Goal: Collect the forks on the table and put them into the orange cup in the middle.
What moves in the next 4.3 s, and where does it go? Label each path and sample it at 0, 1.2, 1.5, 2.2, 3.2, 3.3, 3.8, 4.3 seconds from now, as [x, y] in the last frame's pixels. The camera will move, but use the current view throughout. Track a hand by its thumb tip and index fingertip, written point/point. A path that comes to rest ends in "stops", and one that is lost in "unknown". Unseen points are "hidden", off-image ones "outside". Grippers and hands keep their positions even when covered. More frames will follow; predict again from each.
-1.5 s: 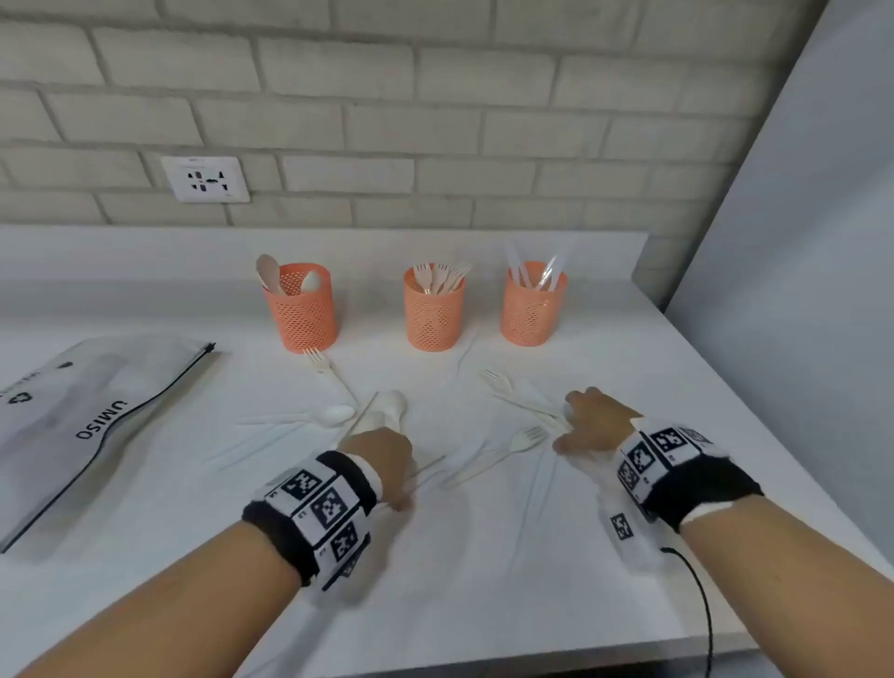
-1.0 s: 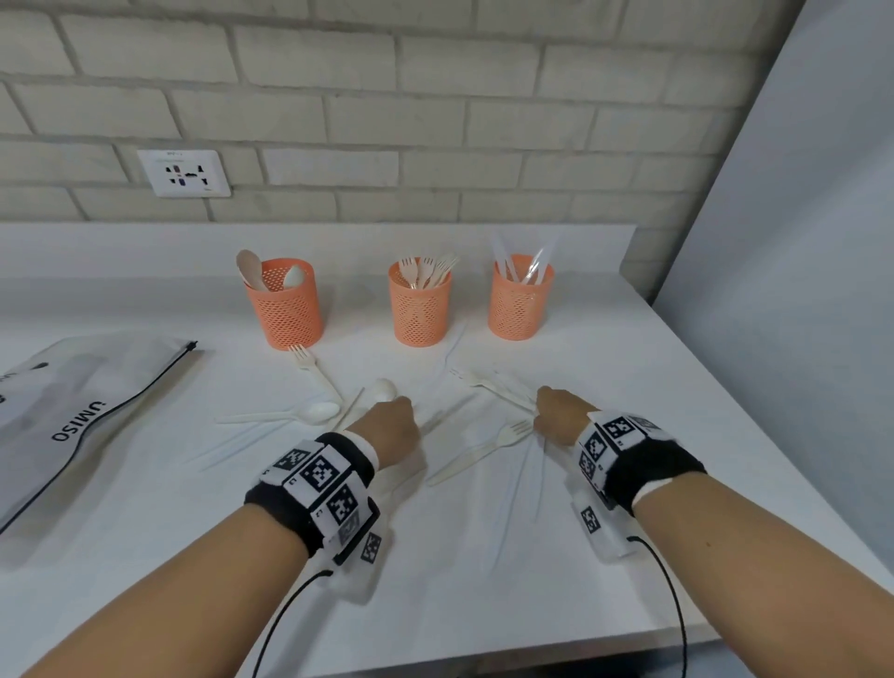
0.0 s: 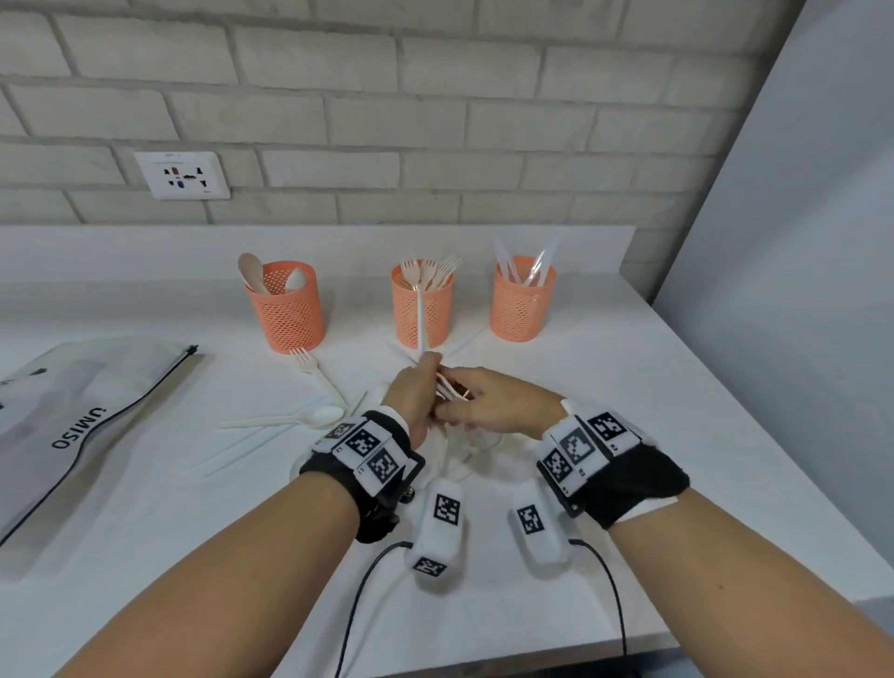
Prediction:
bunch of white forks and knives: [423, 366] [383, 395] [375, 393] [377, 392] [369, 357] [368, 354] [358, 355] [378, 358]
left hand: [440, 354]/[453, 379] [402, 373]/[399, 398] [396, 374]/[390, 396] [402, 379]/[399, 397] [380, 334]/[382, 346] [382, 331]/[380, 346] [384, 336]/[375, 348] [401, 341]/[397, 350]
right hand: [435, 407]/[424, 393] [480, 442]/[487, 449] [493, 440]/[504, 433] [525, 432]/[542, 415] [445, 364]/[447, 364] [459, 409]/[474, 387] [461, 377]/[440, 349] [454, 394]/[458, 387]

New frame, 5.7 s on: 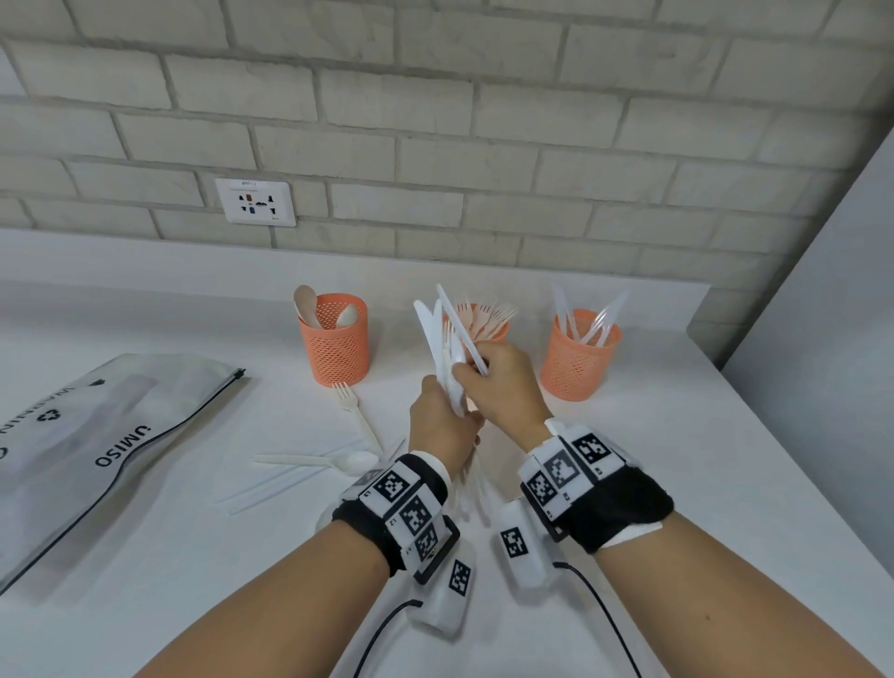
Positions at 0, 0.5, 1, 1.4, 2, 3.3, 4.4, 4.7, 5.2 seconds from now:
bunch of white forks and knives: [450, 370] [461, 375] [471, 374] [485, 364] [470, 359] [397, 352] [474, 362] stops
white plastic knives: [462, 333] [504, 306] [555, 299] [649, 221] hidden hidden hidden hidden hidden
pair of white plastic knives: hidden hidden hidden hidden hidden [489, 361] [604, 251] hidden hidden
white plastic knife: hidden hidden hidden hidden hidden hidden [481, 292] [480, 293] [556, 250]
left hand: [474, 404]/[457, 392] [478, 403]/[456, 399] [477, 407]/[455, 395] [500, 374]/[494, 380] [488, 336]/[504, 343] [418, 328]/[421, 340] [491, 344]/[505, 354] [488, 345]/[507, 351] [495, 354]/[511, 362]
right hand: [460, 365]/[469, 380] [470, 317]/[474, 328] [558, 282]/[543, 285] [632, 230]/[628, 222] [519, 302]/[515, 296] [506, 381]/[488, 378] [599, 271]/[586, 268] [576, 286]/[581, 266] [587, 204]/[575, 212]

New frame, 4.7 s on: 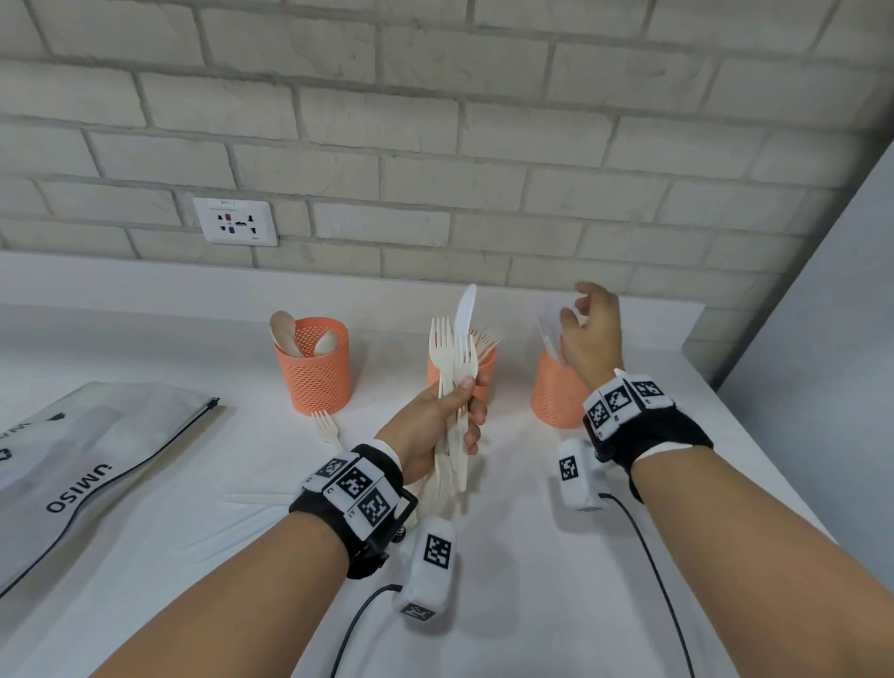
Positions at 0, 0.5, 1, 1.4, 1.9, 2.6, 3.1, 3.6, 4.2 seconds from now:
bunch of white forks and knives: [454, 391] [461, 394] [448, 395] [425, 376] [335, 359] [396, 371] [351, 361] [415, 391] [461, 358]
white plastic knife: [464, 322] [543, 276] [569, 336] hidden hidden hidden hidden hidden hidden
white plastic fork: hidden hidden hidden [457, 416] [452, 344] hidden hidden hidden hidden
white plastic fork: hidden hidden hidden hidden hidden hidden [414, 373] [441, 409] hidden
left hand: [473, 377]/[492, 383] [480, 385]/[497, 394] [452, 355]/[480, 355] [424, 337]/[444, 333] [344, 327]/[355, 331] [412, 349]/[422, 358] [356, 329]/[360, 342] [436, 355]/[452, 386] [483, 407]/[483, 367]
right hand: [566, 311]/[571, 290] [575, 229]/[562, 237] [579, 341]/[577, 358] [476, 376]/[467, 354] [497, 340]/[496, 344] [412, 367]/[438, 358] [445, 381]/[445, 382] [450, 338]/[455, 344] [446, 323]/[450, 323]

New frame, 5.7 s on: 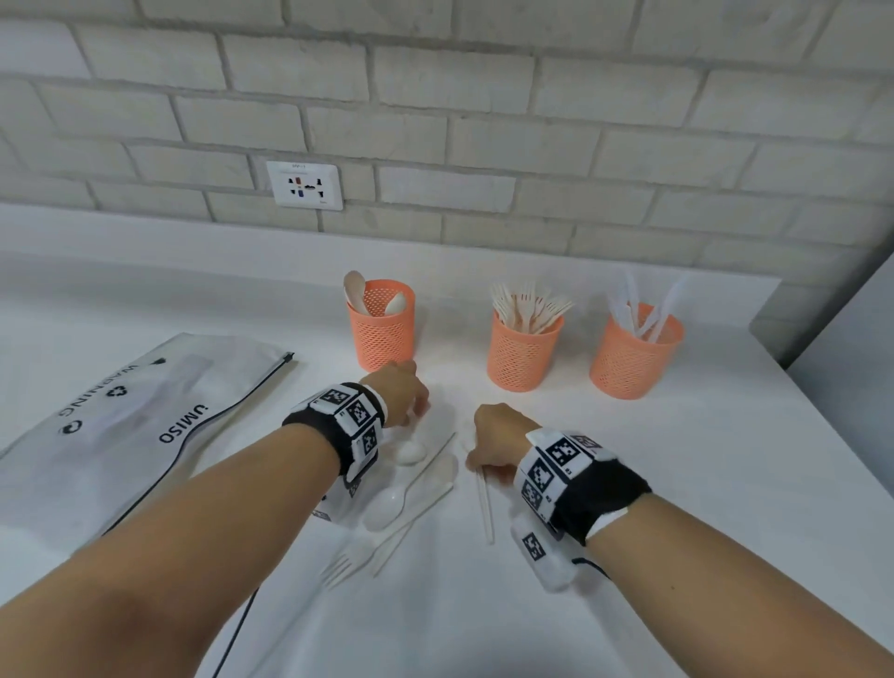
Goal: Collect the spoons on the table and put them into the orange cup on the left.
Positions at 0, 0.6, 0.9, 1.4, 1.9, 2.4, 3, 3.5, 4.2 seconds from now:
white plastic spoon: [405, 453] [405, 453] [405, 453] [377, 451] hidden hidden hidden hidden hidden
bunch of white spoons and other cutlery: hidden [431, 354] [387, 330] [284, 377] [325, 391] [320, 384] [286, 377] [314, 389] [315, 394]
white plastic fork: [380, 538] [380, 538] [380, 538] [380, 538] [380, 538] [380, 538] [407, 460] hidden hidden
white plastic spoon: [401, 491] [401, 491] [401, 491] [401, 491] [401, 491] [384, 488] [391, 422] hidden hidden
white plastic spoon: [481, 482] [429, 363] hidden hidden hidden hidden hidden hidden hidden
left hand: [405, 419]/[417, 408] [439, 387]/[441, 373] [410, 325]/[389, 359] [316, 381]/[325, 388] [344, 408]/[339, 420] [339, 390]/[345, 407] [312, 364]/[315, 395] [344, 383]/[337, 406] [340, 380]/[339, 399]
right hand: [475, 461]/[485, 453] [453, 369]/[443, 340] [410, 345]/[395, 358] [404, 453]/[405, 440] [385, 368]/[380, 374] [409, 479]/[410, 482] [397, 437]/[409, 450] [328, 416]/[319, 431] [347, 472]/[361, 444]

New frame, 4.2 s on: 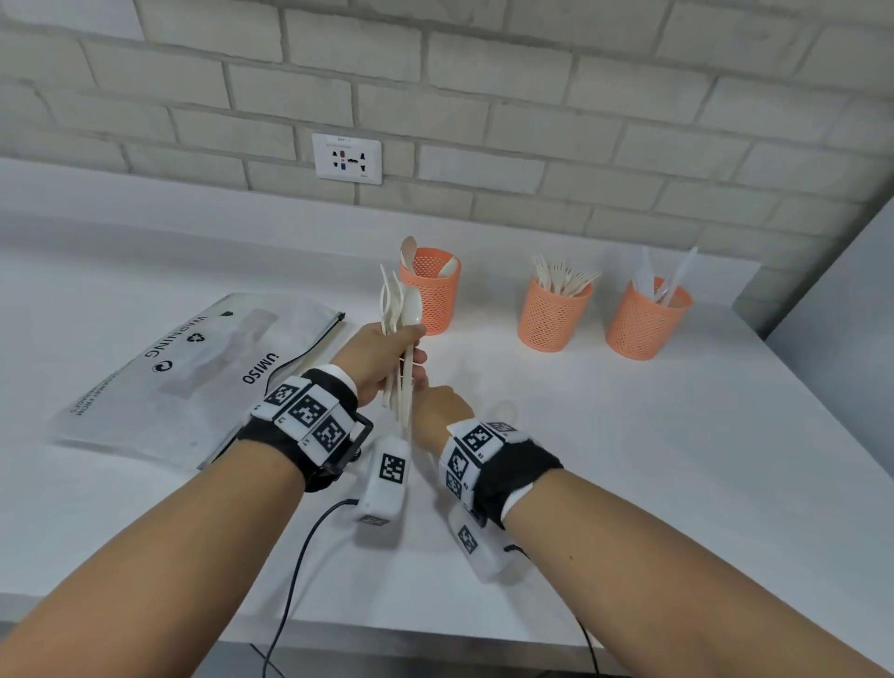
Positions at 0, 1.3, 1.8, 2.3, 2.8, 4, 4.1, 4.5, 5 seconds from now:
bunch of white spoons and other cutlery: [400, 335] [454, 333] [464, 342] [493, 334] [542, 328] [549, 299] [551, 292] [521, 295] [515, 295]
white plastic spoon: hidden [496, 467] [510, 322] [508, 336] hidden hidden hidden hidden hidden
white plastic knife: hidden [474, 342] [481, 341] [520, 324] [587, 320] hidden hidden hidden hidden
white plastic forks: hidden hidden hidden hidden hidden hidden hidden [563, 293] [579, 264]
left hand: [423, 324]/[420, 341] [481, 349]/[484, 342] [482, 309]/[499, 341] [523, 324]/[531, 331] [571, 335]/[591, 335] [582, 309]/[569, 296] [582, 308]/[563, 293] [548, 287]/[561, 306] [536, 303]/[547, 301]
right hand: [416, 410]/[421, 389] [488, 450]/[506, 446] [504, 333]/[504, 340] [528, 323]/[530, 321] [569, 313]/[564, 321] [579, 260]/[581, 256] [556, 271]/[560, 266] [577, 249]/[568, 252] [587, 231]/[581, 242]

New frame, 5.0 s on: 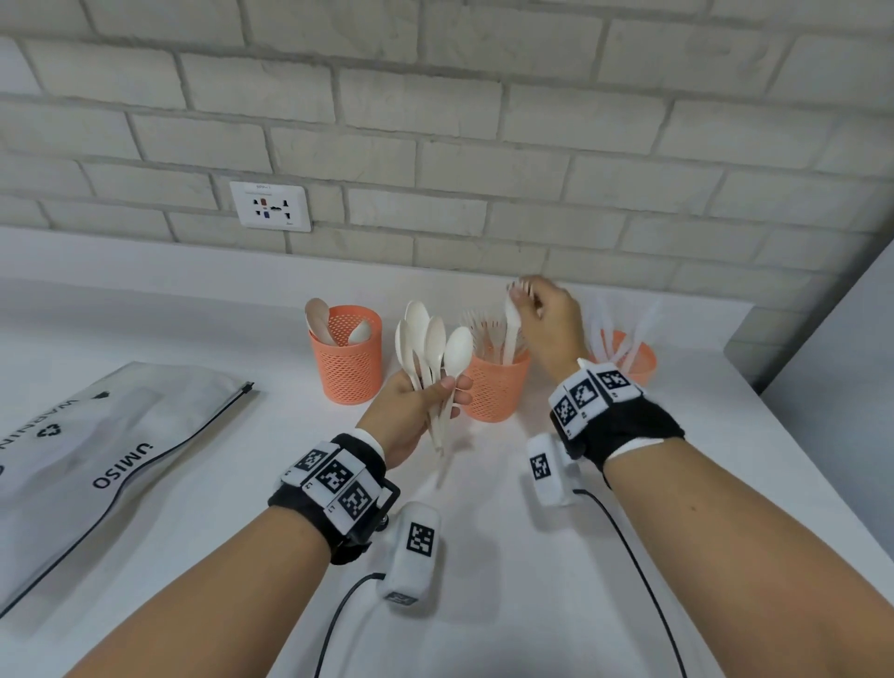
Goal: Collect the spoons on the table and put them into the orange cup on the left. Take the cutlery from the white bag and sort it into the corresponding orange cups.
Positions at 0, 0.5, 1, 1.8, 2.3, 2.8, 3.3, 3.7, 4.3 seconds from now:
white zip bag: [101, 454] [101, 454] [101, 454] [101, 454] [101, 454] [101, 454] [46, 468] [218, 487] [374, 535]
bunch of white spoons and other cutlery: [433, 366] [420, 354] [436, 265] [357, 285] [389, 273] [351, 302] [350, 318] stops
left hand: [451, 378]/[463, 377] [440, 382]/[454, 374] [365, 331]/[320, 308] [374, 342]/[304, 287] [376, 337]/[311, 285] [361, 360]/[310, 304] [188, 453]/[183, 459] [195, 476]/[249, 454] [478, 461]/[480, 459]
right hand: [517, 287]/[514, 298] [385, 358]/[429, 301] [422, 247]/[436, 234] [334, 277]/[346, 258] [386, 245]/[403, 228] [336, 270]/[339, 266] [282, 411]/[257, 390] [315, 449]/[271, 446] [483, 478]/[483, 488]

